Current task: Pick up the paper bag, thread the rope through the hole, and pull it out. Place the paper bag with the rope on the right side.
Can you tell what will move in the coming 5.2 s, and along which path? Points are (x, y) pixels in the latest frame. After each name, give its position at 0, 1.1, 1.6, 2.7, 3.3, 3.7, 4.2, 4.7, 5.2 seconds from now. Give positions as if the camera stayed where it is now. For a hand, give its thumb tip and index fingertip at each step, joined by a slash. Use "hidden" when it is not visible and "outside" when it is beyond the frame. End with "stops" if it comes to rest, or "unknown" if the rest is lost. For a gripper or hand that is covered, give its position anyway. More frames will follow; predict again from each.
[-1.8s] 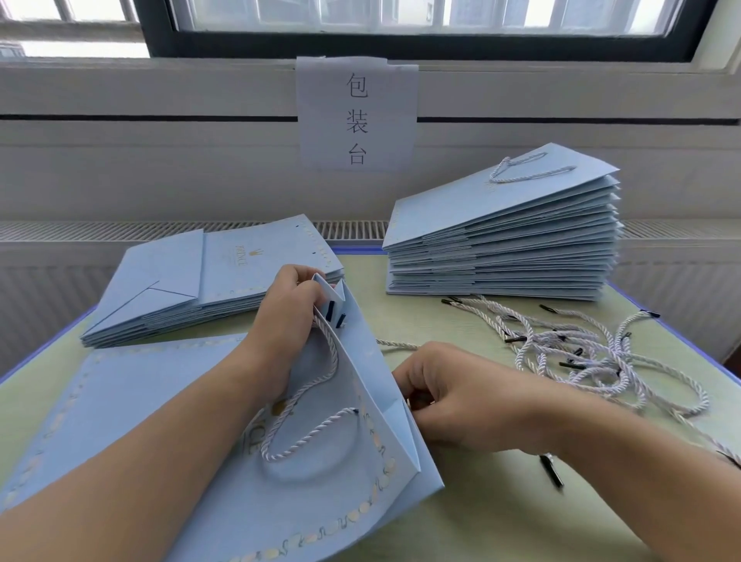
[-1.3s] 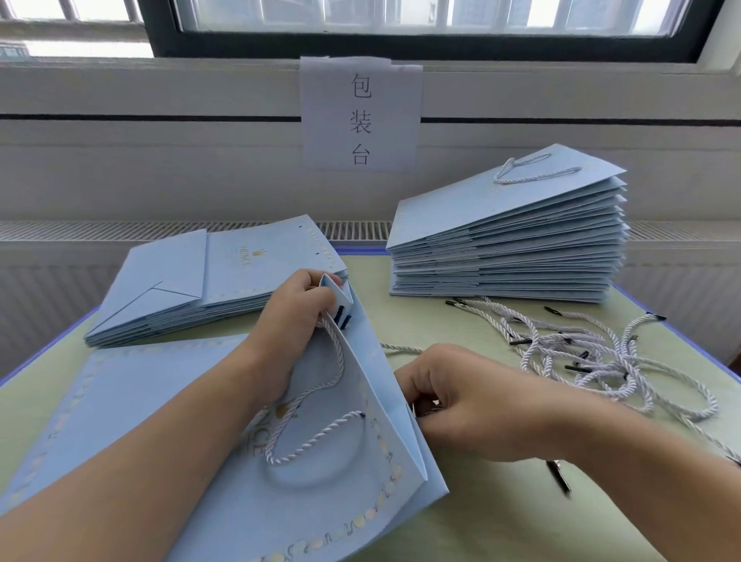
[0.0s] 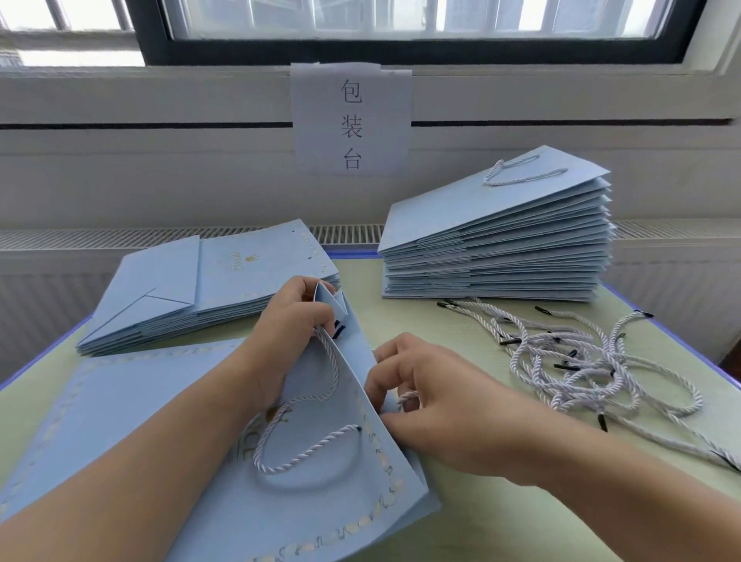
light blue paper bag: (237, 461) (228, 454) (306, 419) (383, 472) (365, 470) (382, 471) (400, 462) (402, 214) (474, 124)
white twisted rope with black tips: (405, 399) (442, 344) hidden hidden hidden hidden hidden hidden hidden
left hand: (327, 327)/(341, 298) (323, 306)/(322, 294) (313, 209)/(297, 212) (333, 299)/(320, 264) (338, 351)/(327, 301) (375, 405)/(355, 353) (382, 372)/(375, 358) (372, 189)/(324, 110) (385, 175)/(358, 163)
right hand: (354, 419)/(355, 431) (426, 289)/(443, 323) (444, 247)/(377, 293) (377, 284)/(381, 279) (347, 337)/(385, 298) (371, 356)/(400, 321) (394, 326)/(412, 325) (545, 114)/(551, 121) (587, 109)/(567, 113)

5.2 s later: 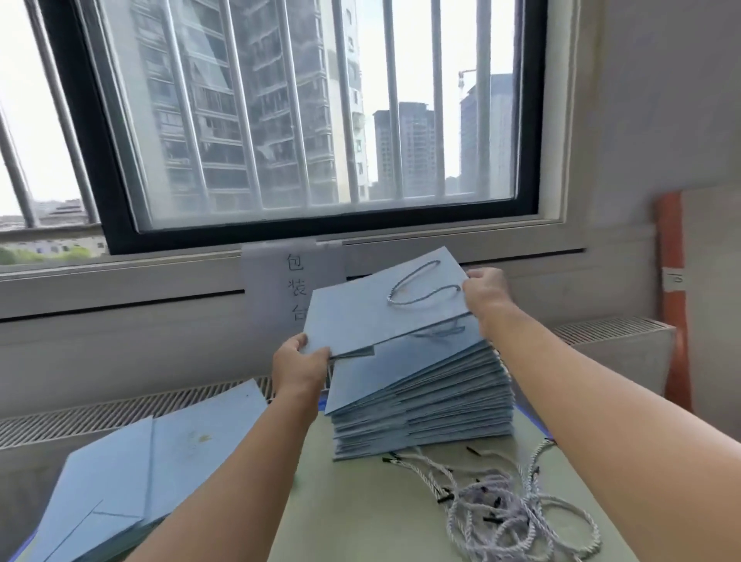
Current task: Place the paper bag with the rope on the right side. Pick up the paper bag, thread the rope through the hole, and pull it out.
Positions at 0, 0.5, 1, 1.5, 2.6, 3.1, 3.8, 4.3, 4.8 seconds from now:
light blue paper bag: (388, 304) (404, 340) (400, 341) (406, 350) stops
light blue paper bag: (156, 469) (156, 469) (156, 469) (156, 469) outside outside outside outside outside
white twisted rope with black tips: hidden hidden hidden hidden hidden (450, 488) outside outside outside
left hand: (325, 348)/(302, 335) (348, 383)/(349, 375) (348, 377)/(350, 369) (307, 398)/(292, 368) (325, 483)/(293, 459) (333, 549)/(326, 518) (301, 558)/(329, 508) outside/(325, 506) outside/(322, 505)
right hand: (464, 289)/(453, 288) (472, 316)/(464, 306) (442, 313)/(462, 307) (380, 352)/(388, 332) outside (405, 438)/(422, 443) (330, 493)/(326, 519) (319, 533)/(326, 539) (309, 554)/(288, 559)

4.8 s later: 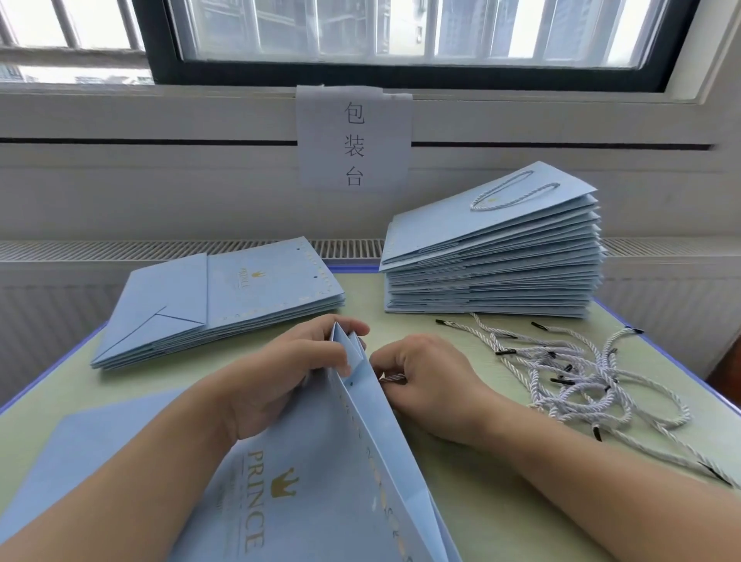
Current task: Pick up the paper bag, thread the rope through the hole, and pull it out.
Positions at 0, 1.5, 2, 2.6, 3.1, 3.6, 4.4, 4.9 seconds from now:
light blue paper bag: (243, 477) (241, 478) (240, 480) (241, 480) (242, 482) (236, 486) (221, 474) (221, 477)
white twisted rope with black tips: (515, 411) (505, 423) (494, 397) (440, 331) (483, 279) (455, 399) (374, 384) (381, 386)
left hand: (349, 376)/(380, 338) (343, 359)/(372, 336) (354, 360)/(364, 357) (339, 352)/(368, 330) (332, 357)/(362, 338) (335, 350)/(366, 331) (310, 338)/(340, 318) (312, 342)/(341, 320)
right hand: (363, 378)/(343, 375) (333, 383)/(321, 389) (347, 367)/(344, 375) (438, 331)/(421, 320) (587, 213)/(565, 201) (419, 293)/(406, 305) (359, 465)/(349, 469) (375, 446)/(347, 436)

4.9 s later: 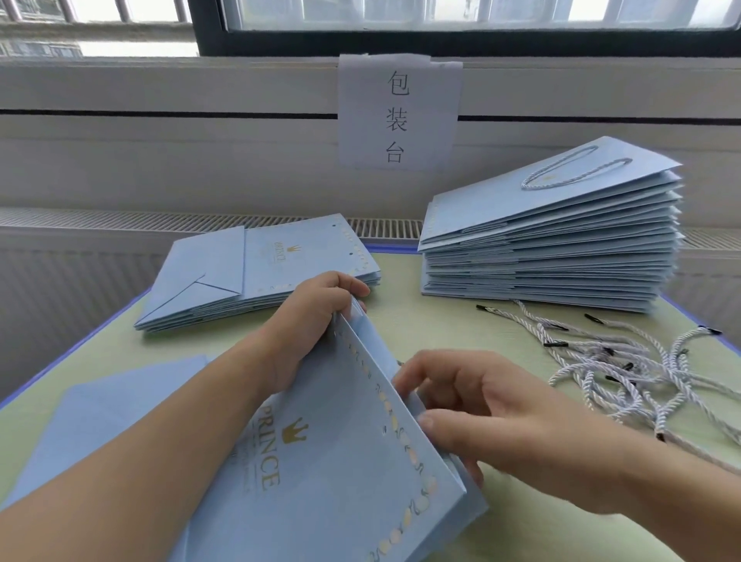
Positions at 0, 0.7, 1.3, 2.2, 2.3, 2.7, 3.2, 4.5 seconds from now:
white twisted rope with black tips: (420, 369) (428, 372) (426, 380) (407, 371) (436, 384) (413, 371) (409, 365) (403, 358)
left hand: (347, 319)/(377, 299) (353, 324)/(380, 303) (344, 320)/(374, 298) (343, 326)/(373, 295) (338, 328)/(371, 292) (338, 325)/(368, 287) (328, 325)/(361, 285) (330, 324)/(362, 288)
right hand: (413, 432)/(383, 418) (388, 435)/(384, 448) (417, 423)/(375, 374) (397, 449)/(372, 406) (400, 452)/(383, 404) (409, 473)/(357, 444) (404, 421)/(428, 411) (410, 416)/(399, 430)

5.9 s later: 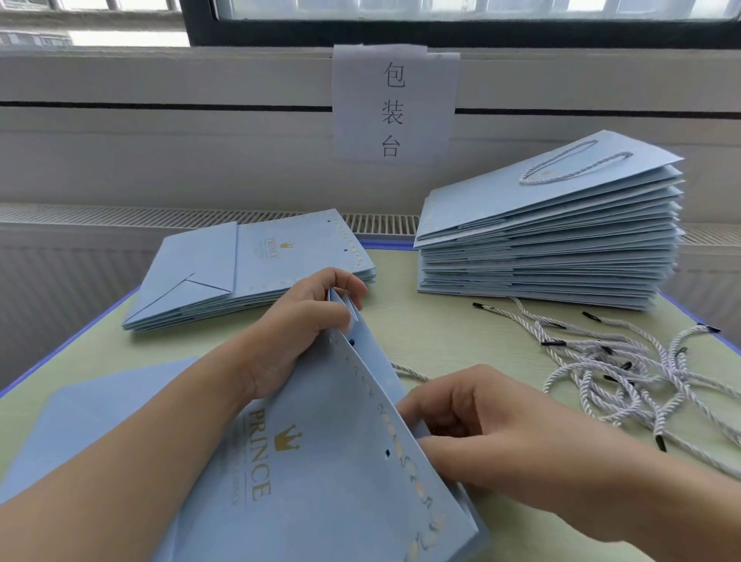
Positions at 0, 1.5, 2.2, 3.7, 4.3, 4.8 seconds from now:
light blue paper bag: (247, 452) (249, 447) (188, 301) (274, 432) (242, 437) (246, 440)
white twisted rope with black tips: (411, 373) (471, 379) hidden (366, 448) (328, 463) (319, 458)
white twisted rope with black tips: hidden hidden hidden (556, 349) (558, 415) (516, 450)
left hand: (344, 333)/(372, 297) (379, 292)/(372, 284) (356, 88)/(360, 34) (453, 361)/(419, 303) (412, 348)/(406, 319) (374, 335)/(392, 305)
right hand: (388, 469)/(351, 465) (459, 334)/(452, 362) (458, 159)/(394, 160) (504, 289)/(510, 281) (432, 368)/(427, 360) (403, 352)/(404, 356)

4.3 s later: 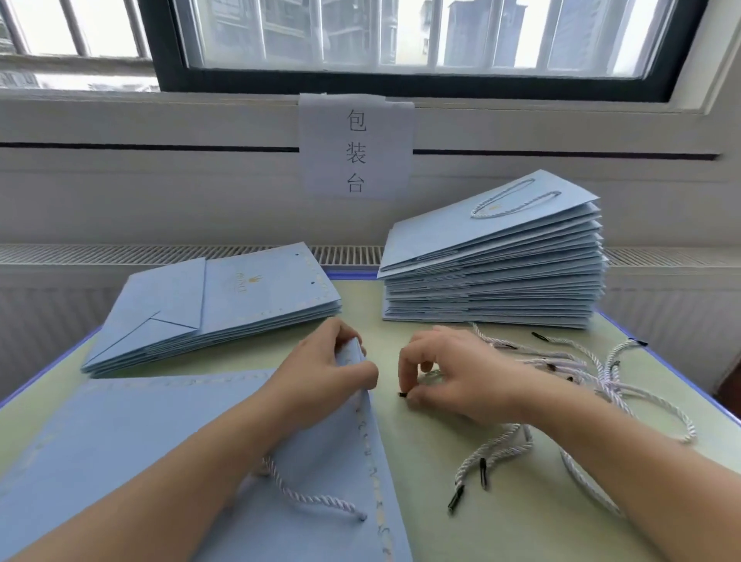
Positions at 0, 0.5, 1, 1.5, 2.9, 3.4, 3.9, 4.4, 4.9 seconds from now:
white twisted rope with black tips: (295, 496) (286, 491) (285, 499) (287, 499) (290, 489) (284, 481) (272, 465) (267, 459) (262, 462)
white twisted rope with black tips: (509, 431) (473, 467) (472, 477) (469, 483) (498, 397) (469, 291) (444, 392) (364, 379) (358, 378)
left hand: (375, 375)/(370, 348) (338, 365)/(356, 335) (342, 366)/(364, 339) (344, 367)/(366, 340) (350, 364)/(354, 337) (342, 355)/(351, 331) (320, 346)/(330, 324) (308, 339)/(321, 313) (296, 351)/(320, 318)
right hand: (396, 393)/(390, 386) (367, 380)/(368, 383) (351, 389)/(357, 393) (354, 390)/(352, 378) (405, 373)/(417, 398) (572, 236)/(544, 220) (419, 339)/(425, 364) (341, 456)/(355, 477) (336, 457)/(336, 466)

